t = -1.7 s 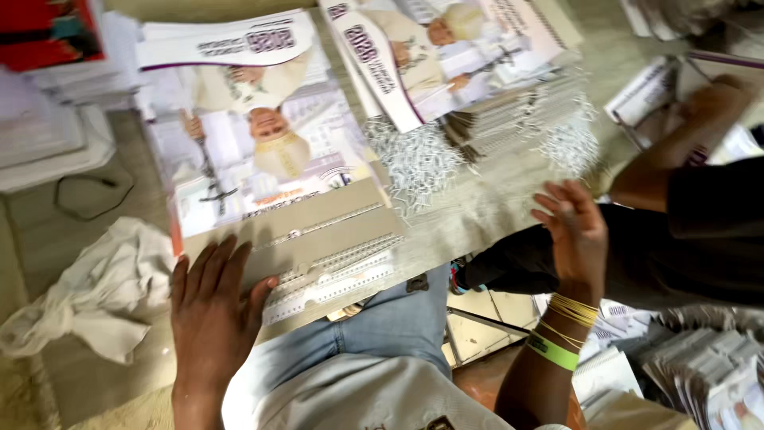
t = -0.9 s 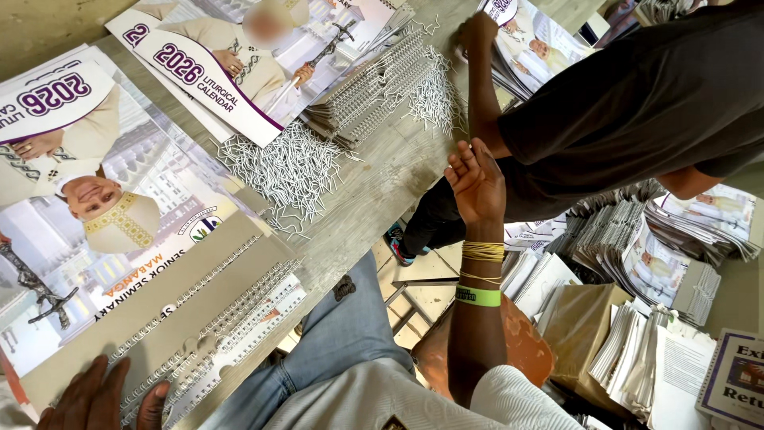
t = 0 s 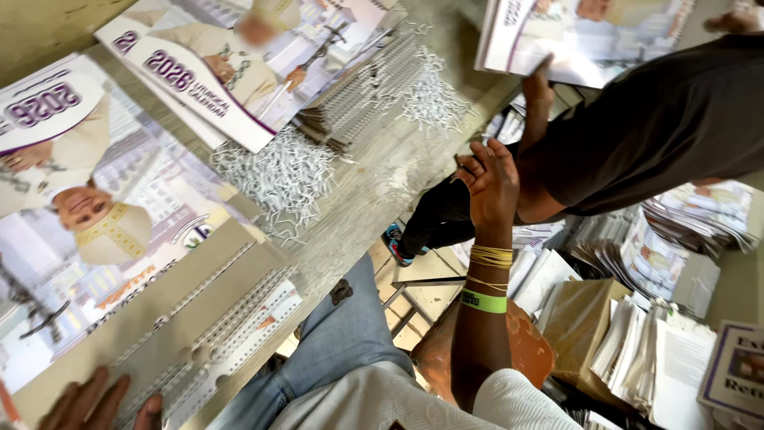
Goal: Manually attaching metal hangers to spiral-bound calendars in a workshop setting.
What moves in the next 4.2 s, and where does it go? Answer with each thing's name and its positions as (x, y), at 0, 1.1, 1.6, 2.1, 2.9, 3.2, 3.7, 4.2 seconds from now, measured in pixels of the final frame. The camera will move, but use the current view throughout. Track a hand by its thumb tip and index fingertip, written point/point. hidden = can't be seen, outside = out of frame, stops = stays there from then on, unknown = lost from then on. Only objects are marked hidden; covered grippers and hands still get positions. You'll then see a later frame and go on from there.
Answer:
stack of spiral-bound calendars: (585, 33) (413, 123) (215, 246) (163, 333) (171, 294) (184, 297) (183, 298) (54, 409)
spiral-bound calendar: hidden (412, 128) (201, 247) (156, 310) (160, 280) (178, 283) (182, 283) (53, 353)
left hand: (161, 390)/(127, 369) (308, 258)/(295, 222) outside (18, 242)/outside (22, 208)/(11, 156) (33, 215)/(24, 163) (33, 215)/(49, 165) outside
right hand: (489, 147)/(490, 140) (495, 135)/(456, 132) (417, 156)/(402, 162) (314, 381)/(268, 377) (234, 110)/(214, 93) (172, 118)/(168, 110) (152, 113)/(132, 110) (284, 210)/(277, 214)

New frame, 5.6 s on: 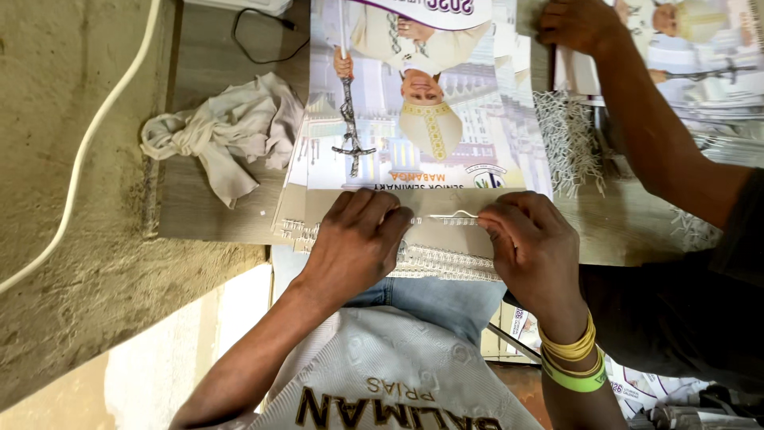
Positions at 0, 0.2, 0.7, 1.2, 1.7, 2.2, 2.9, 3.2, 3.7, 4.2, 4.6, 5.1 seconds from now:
spiral-bound calendar: (418, 105) (422, 105) (427, 103) (428, 105) (426, 110) (426, 107) (425, 106) (429, 108) (450, 92) (435, 43) stops
spiral-bound calendar: hidden hidden hidden hidden hidden hidden hidden hidden hidden (444, 142) (418, 138) (418, 127)
white wire hanger: (458, 214) (452, 218) (429, 215) (445, 218) (453, 214) (454, 211) (446, 193) (447, 209) (442, 201) (432, 114) stops
left hand: (399, 217)/(401, 221) (397, 216)/(402, 222) (412, 208)/(413, 215) (428, 209)/(435, 223) (428, 201)/(436, 209) (427, 204)/(432, 216) (423, 200)/(428, 213) (453, 216)/(446, 210) (409, 204)/(416, 210) (434, 183)/(420, 181) (399, 240)/(401, 209) (368, 195)/(382, 195)
right hand: (487, 213)/(482, 219) (475, 218)/(472, 223) (430, 231)/(444, 222) (455, 210)/(454, 210) (461, 204)/(459, 212) (454, 208)/(454, 210) (453, 196)/(455, 213) (455, 202)/(457, 215) (480, 193)/(485, 203) (544, 201)/(554, 193) (572, 200)/(565, 195) (558, 186)/(559, 186)

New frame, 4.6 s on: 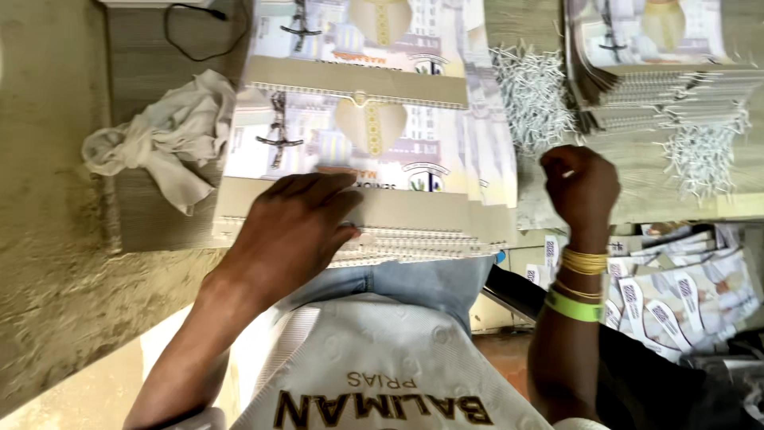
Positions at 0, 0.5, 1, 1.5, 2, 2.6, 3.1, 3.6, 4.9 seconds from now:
spiral-bound calendar: (358, 125) (355, 114) (364, 119) (366, 119) (352, 120) (348, 124) (356, 118) (353, 124) (312, 116)
white wire hanger: hidden (493, 163) (419, 228) (396, 211) (378, 209) (365, 214) (378, 202) (397, 203) hidden
left hand: (353, 235)/(351, 203) (316, 192)/(329, 190) (331, 200)/(341, 201) (344, 207)/(342, 217) (323, 202)/(334, 208) (307, 201)/(319, 211) (314, 196)/(330, 197) (362, 201)/(371, 209) (339, 180)/(348, 190)
right hand: (550, 166)/(542, 162) (505, 161)/(507, 160) (437, 211)/(424, 219) (426, 215)/(416, 222) (408, 211)/(401, 217) (386, 222)/(381, 223) (404, 200)/(407, 190) (412, 192)/(405, 206) (434, 171)/(410, 160)

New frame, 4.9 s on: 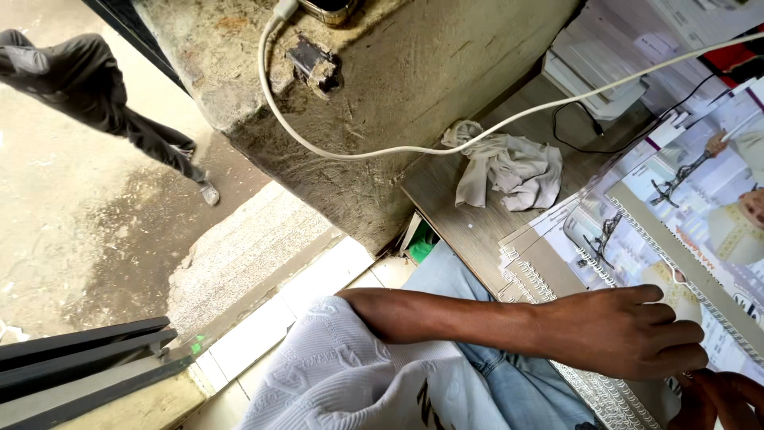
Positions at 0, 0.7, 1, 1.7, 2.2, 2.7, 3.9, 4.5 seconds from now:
spiral-bound calendar: (668, 269) (707, 304) (702, 300) (652, 269) (668, 290) (734, 319) (705, 310) (763, 232)
white wire hanger: hidden (699, 379) (699, 376) hidden hidden (711, 378) (653, 361) (700, 301)
left hand: (693, 340)/(679, 347) (695, 367)/(675, 356) (709, 373)/(687, 361) (712, 370)/(712, 378) (686, 408)/(749, 422) (680, 355)/(679, 359) (609, 332)/(604, 314) (642, 248)/(663, 248)
right hand: (698, 391)/(694, 365) (691, 376)/(690, 373) (689, 375)/(697, 376) unknown

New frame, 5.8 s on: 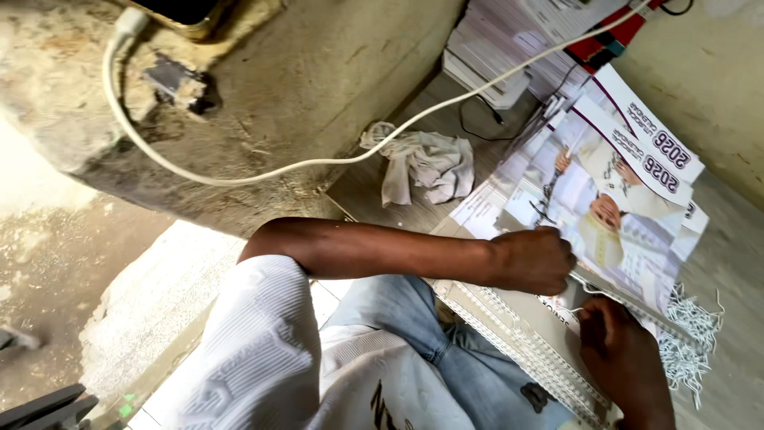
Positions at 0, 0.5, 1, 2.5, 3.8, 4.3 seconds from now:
spiral-bound calendar: (597, 257) (588, 246) (579, 234) (615, 275) (624, 267) (639, 277)
white wire hanger: (575, 309) (602, 330) (646, 366) (620, 390) (588, 311) (621, 333)

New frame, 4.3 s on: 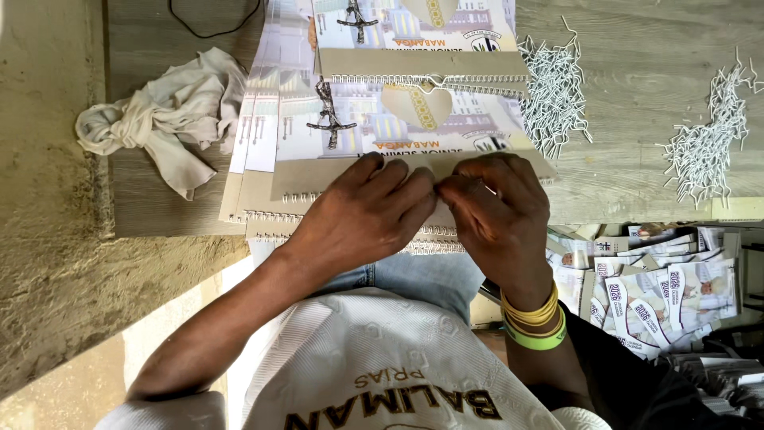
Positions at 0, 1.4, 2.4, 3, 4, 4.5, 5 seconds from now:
spiral-bound calendar: (408, 117) (394, 116) (432, 123) (422, 100) (406, 104) stops
white wire hanger: (436, 188) (445, 173) (441, 215) (404, 145) stops
white wire hanger: hidden hidden hidden hidden (599, 171) (436, 212) (417, 210)
left hand: (410, 179)/(407, 200) (429, 153)/(425, 162) (370, 201)/(383, 213) (356, 141)/(376, 112) (358, 200)/(375, 217) (372, 204)/(379, 216) (371, 202)/(381, 210)
right hand: (442, 176)/(444, 193) (438, 167)/(444, 169) (531, 196)/(530, 197) (598, 136)/(594, 137) (622, 163)/(615, 160) (462, 212)/(461, 217) (435, 219)/(438, 221)

